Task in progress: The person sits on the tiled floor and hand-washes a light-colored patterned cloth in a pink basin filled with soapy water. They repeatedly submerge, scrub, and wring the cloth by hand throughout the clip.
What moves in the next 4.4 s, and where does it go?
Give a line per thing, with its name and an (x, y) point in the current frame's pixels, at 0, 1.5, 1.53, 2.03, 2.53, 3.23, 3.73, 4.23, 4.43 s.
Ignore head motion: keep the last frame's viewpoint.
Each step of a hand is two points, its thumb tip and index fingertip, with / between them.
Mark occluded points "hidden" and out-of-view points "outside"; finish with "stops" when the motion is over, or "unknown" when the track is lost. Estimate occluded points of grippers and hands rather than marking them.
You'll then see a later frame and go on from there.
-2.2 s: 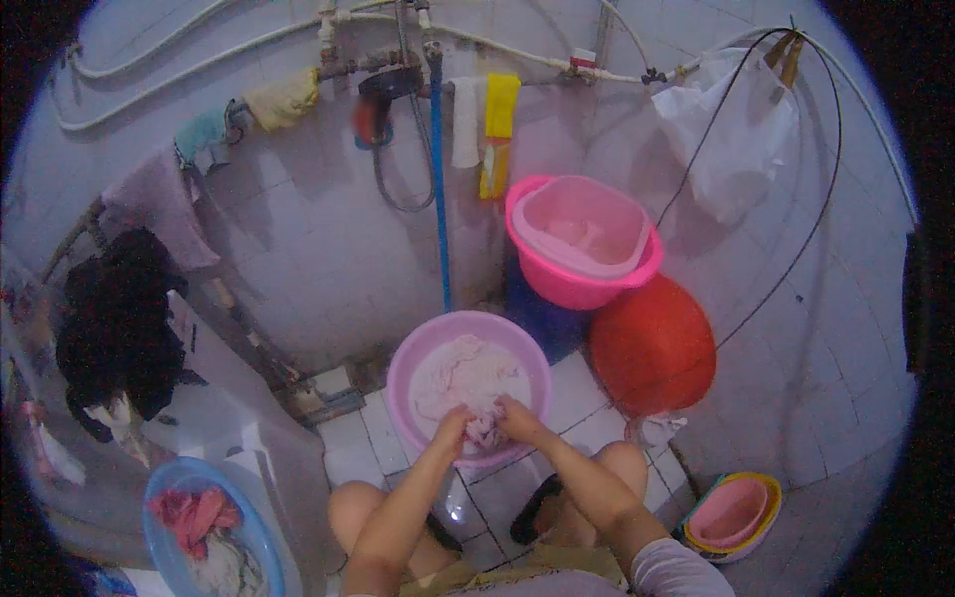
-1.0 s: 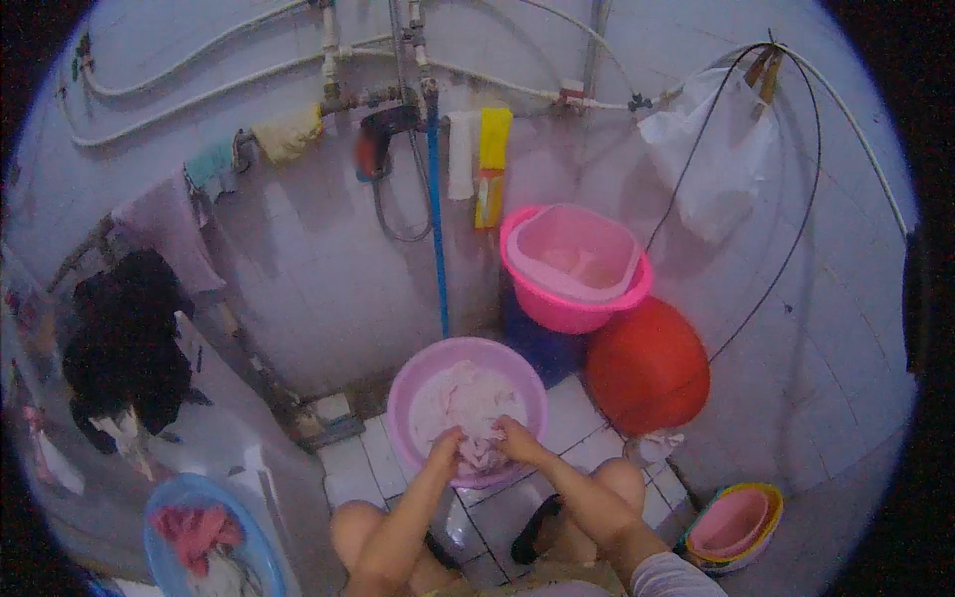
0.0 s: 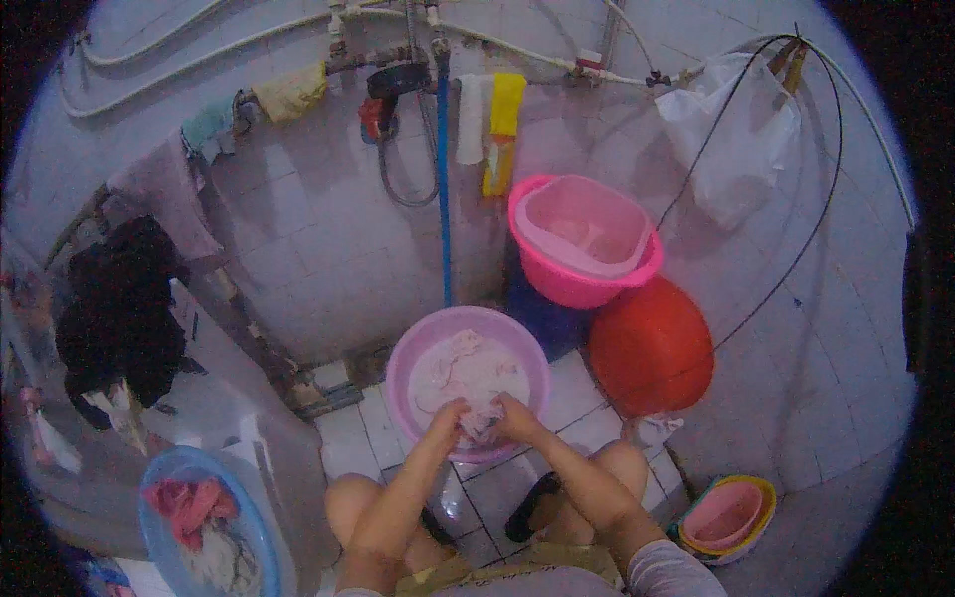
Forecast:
pale pink patterned cloth: (469, 382) (466, 368) (466, 368) (472, 379) (470, 378) (471, 371) (458, 376) (453, 366) (465, 372)
left hand: (464, 404)/(468, 401) (437, 386)/(458, 383) (439, 385)/(458, 383) (461, 405)/(452, 399) (457, 386)/(457, 380) (448, 399)/(444, 378) (441, 384)/(459, 392) (452, 381)/(468, 381) (457, 385)/(466, 380)
right hand: (492, 424)/(494, 403) (439, 404)/(451, 384) (441, 401)/(453, 382) (495, 392)/(511, 380) (485, 391)/(483, 382) (493, 386)/(498, 379) (464, 389)/(472, 382) (445, 376)/(454, 368) (475, 385)/(485, 373)

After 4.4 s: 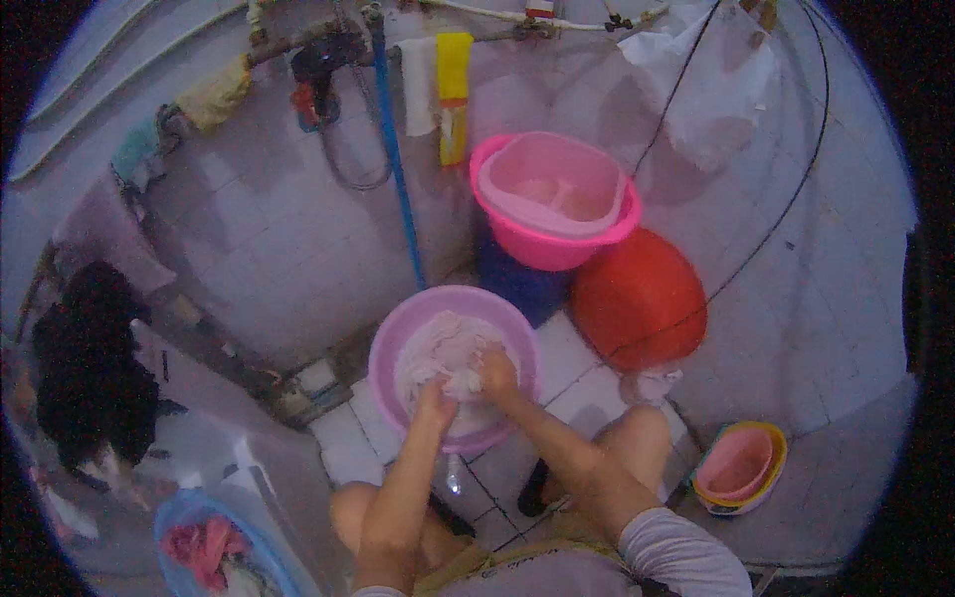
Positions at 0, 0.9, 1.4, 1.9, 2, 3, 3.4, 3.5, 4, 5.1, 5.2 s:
left hand: (446, 373)/(454, 366) (439, 370)/(455, 371) (443, 370)/(447, 367) (449, 376)/(458, 371) (447, 376)/(457, 370) (474, 384)/(484, 381) (481, 391)/(476, 388) (481, 396)/(469, 387) (443, 371)/(462, 369) stops
right hand: (464, 371)/(473, 357) (449, 383)/(453, 374) (472, 369)/(504, 356) (457, 331)/(457, 316) (453, 329)/(451, 313) (490, 363)/(497, 349) (489, 374)/(498, 357) (487, 379)/(498, 362) (457, 382)/(464, 370) (452, 381)/(462, 372) (443, 386)/(456, 373)

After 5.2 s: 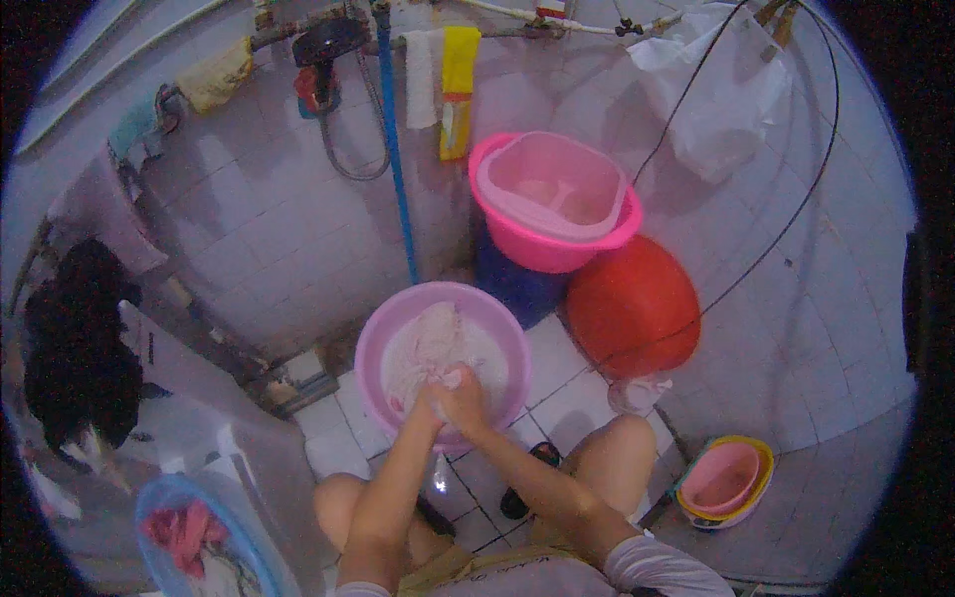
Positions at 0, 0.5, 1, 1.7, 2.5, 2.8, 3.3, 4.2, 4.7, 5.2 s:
pale pink patterned cloth: (434, 355) (440, 355) (436, 355) (440, 357) (431, 352) (436, 352) (448, 354) (448, 351) (436, 351) (451, 345)
left hand: (435, 367)/(452, 367) (441, 375)/(450, 373) (433, 369)/(452, 366) (441, 379)/(452, 380) (443, 374)/(452, 370) (464, 391)/(462, 380) (447, 377)/(430, 358) (433, 379)/(435, 358) (451, 419)/(441, 377) (443, 356)/(437, 332)
right hand: (432, 384)/(447, 372) (468, 371)/(478, 356) (441, 378)/(446, 372) (469, 383)/(481, 371) (444, 369)/(447, 362) (466, 372)/(466, 363) (465, 364)/(458, 346) (473, 378)/(465, 357) (462, 387)/(454, 370) (467, 342)/(447, 314)

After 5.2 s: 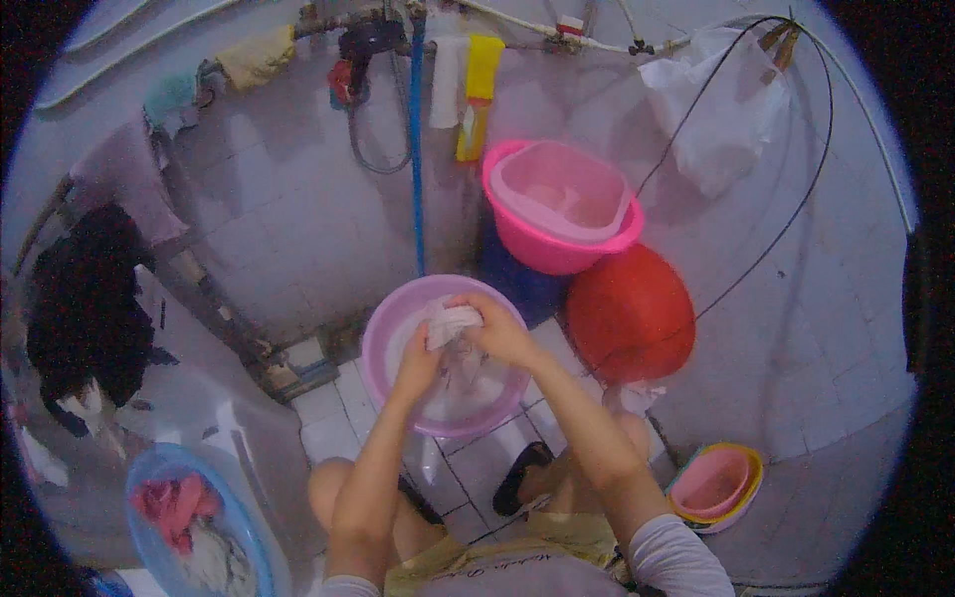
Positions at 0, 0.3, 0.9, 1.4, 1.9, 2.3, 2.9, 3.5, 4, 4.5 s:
pale pink patterned cloth: (455, 337) (458, 307) (464, 318) (454, 346) (482, 350) (464, 349) (456, 342) (447, 341) (458, 346) (470, 357)
left hand: (447, 349)/(442, 325) (452, 333)/(438, 307) (444, 337)/(436, 333) (427, 339)/(462, 331) (440, 342)/(451, 335) (452, 347)/(465, 341) (487, 373)/(474, 362) (487, 382)/(475, 368) (479, 388)/(471, 358) (445, 338)/(471, 344)
right hand: (472, 335)/(453, 306) (474, 296)/(455, 258) (474, 296)/(458, 260) (467, 365)/(444, 326) (541, 342)/(542, 320) (491, 354)/(474, 351) (471, 321)/(457, 326) (447, 344)/(456, 323) (461, 337)/(452, 328) (491, 321)/(479, 320)

